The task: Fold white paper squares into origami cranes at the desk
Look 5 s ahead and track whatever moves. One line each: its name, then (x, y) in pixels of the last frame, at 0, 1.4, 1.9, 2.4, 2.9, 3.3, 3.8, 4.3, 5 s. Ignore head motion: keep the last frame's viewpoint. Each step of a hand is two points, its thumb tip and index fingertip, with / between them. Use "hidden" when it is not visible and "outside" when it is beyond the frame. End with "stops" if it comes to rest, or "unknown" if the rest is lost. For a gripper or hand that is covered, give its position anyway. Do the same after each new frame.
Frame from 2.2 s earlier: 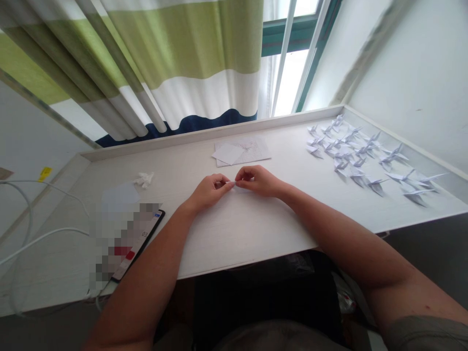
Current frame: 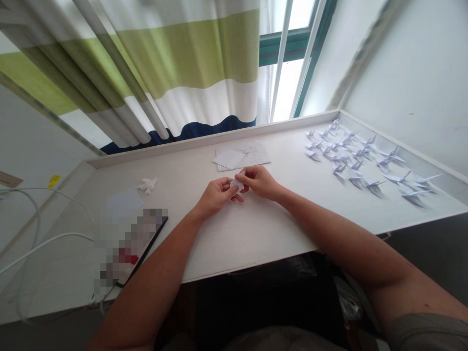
partly folded white paper crane: (237, 185) (237, 188) (232, 176) (237, 178) (237, 178) (237, 176) (238, 177) (236, 178) (237, 183)
left hand: (245, 186)/(243, 186) (242, 180)/(246, 191) (237, 173)/(238, 177) (240, 178)/(245, 177) (241, 181)/(242, 173) (240, 180)/(242, 173) (238, 180)/(244, 174) (240, 178)/(236, 175) (242, 180)/(242, 180)
right hand: (232, 175)/(239, 183) (236, 176)/(241, 187) (234, 177)/(242, 177) (234, 179)/(242, 178) (235, 185)/(240, 182) (236, 185)/(240, 182) (236, 182)/(241, 182) (235, 181)/(239, 182) (235, 177)/(238, 172)

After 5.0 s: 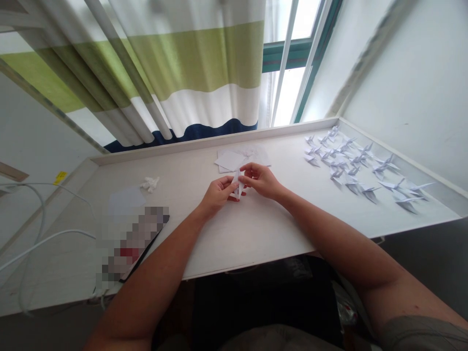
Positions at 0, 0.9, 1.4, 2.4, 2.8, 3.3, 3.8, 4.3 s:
left hand: (243, 182)/(243, 182) (237, 193)/(234, 193) (236, 193)/(238, 193) stops
right hand: (236, 179)/(239, 174) (239, 185)/(247, 188) (241, 196)/(240, 199) stops

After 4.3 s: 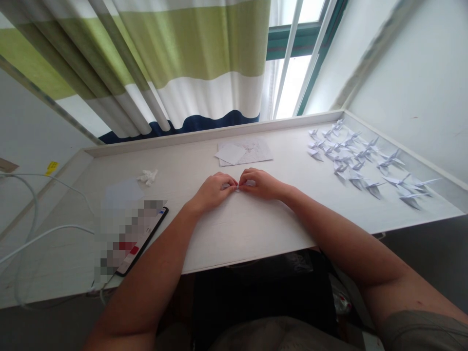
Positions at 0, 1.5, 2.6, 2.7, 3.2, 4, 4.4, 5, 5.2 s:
partly folded white paper crane: (238, 186) (239, 186) (238, 183) (238, 184) (238, 185) (235, 177) stops
left hand: (236, 187)/(238, 191) (237, 189)/(238, 187) (237, 186)/(234, 179) (236, 184)/(233, 178) (237, 184)/(236, 184) (243, 177)/(240, 175) stops
right hand: (240, 188)/(242, 191) (241, 188)/(242, 189) (240, 189)/(237, 183) (240, 190)/(239, 184) (241, 187)/(242, 180) (236, 177)/(236, 174) (240, 178)/(243, 180) (242, 181)/(243, 184) (241, 184)/(239, 184)

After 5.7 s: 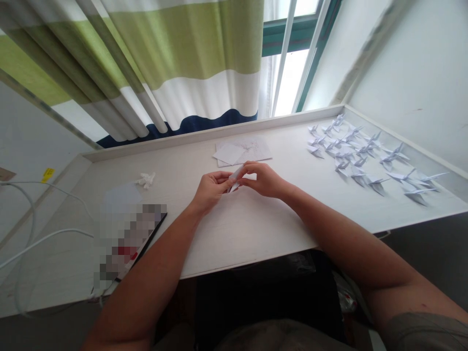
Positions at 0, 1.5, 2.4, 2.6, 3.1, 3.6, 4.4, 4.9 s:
left hand: (241, 179)/(237, 176) (244, 184)/(240, 176) (243, 185)/(236, 176) (239, 188)/(237, 176) (240, 181)/(234, 174) (239, 177)/(233, 170) stops
right hand: (236, 181)/(236, 183) (240, 164)/(245, 161) (236, 178)/(234, 175) (235, 180)/(235, 180) (235, 176)/(236, 172) (237, 172)/(237, 167) (243, 176)/(238, 178) (238, 180)/(238, 182)

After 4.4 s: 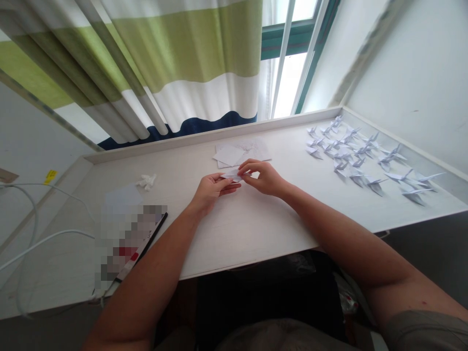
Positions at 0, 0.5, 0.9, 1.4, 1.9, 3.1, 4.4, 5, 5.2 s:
partly folded white paper crane: (233, 176) (234, 179) (234, 180) (237, 179) (238, 175) (239, 180) (241, 188) stops
left hand: (237, 177)/(235, 178) (238, 177)/(238, 178) (238, 185)/(237, 178) (240, 189)/(235, 178) (238, 180)/(233, 177) (239, 191)/(232, 175) (236, 191)/(241, 195) stops
right hand: (242, 177)/(238, 179) (238, 181)/(238, 183) (241, 179)/(241, 179) (241, 177)/(238, 176) (242, 175)/(240, 171) (239, 180)/(237, 170) (246, 188)/(242, 192) stops

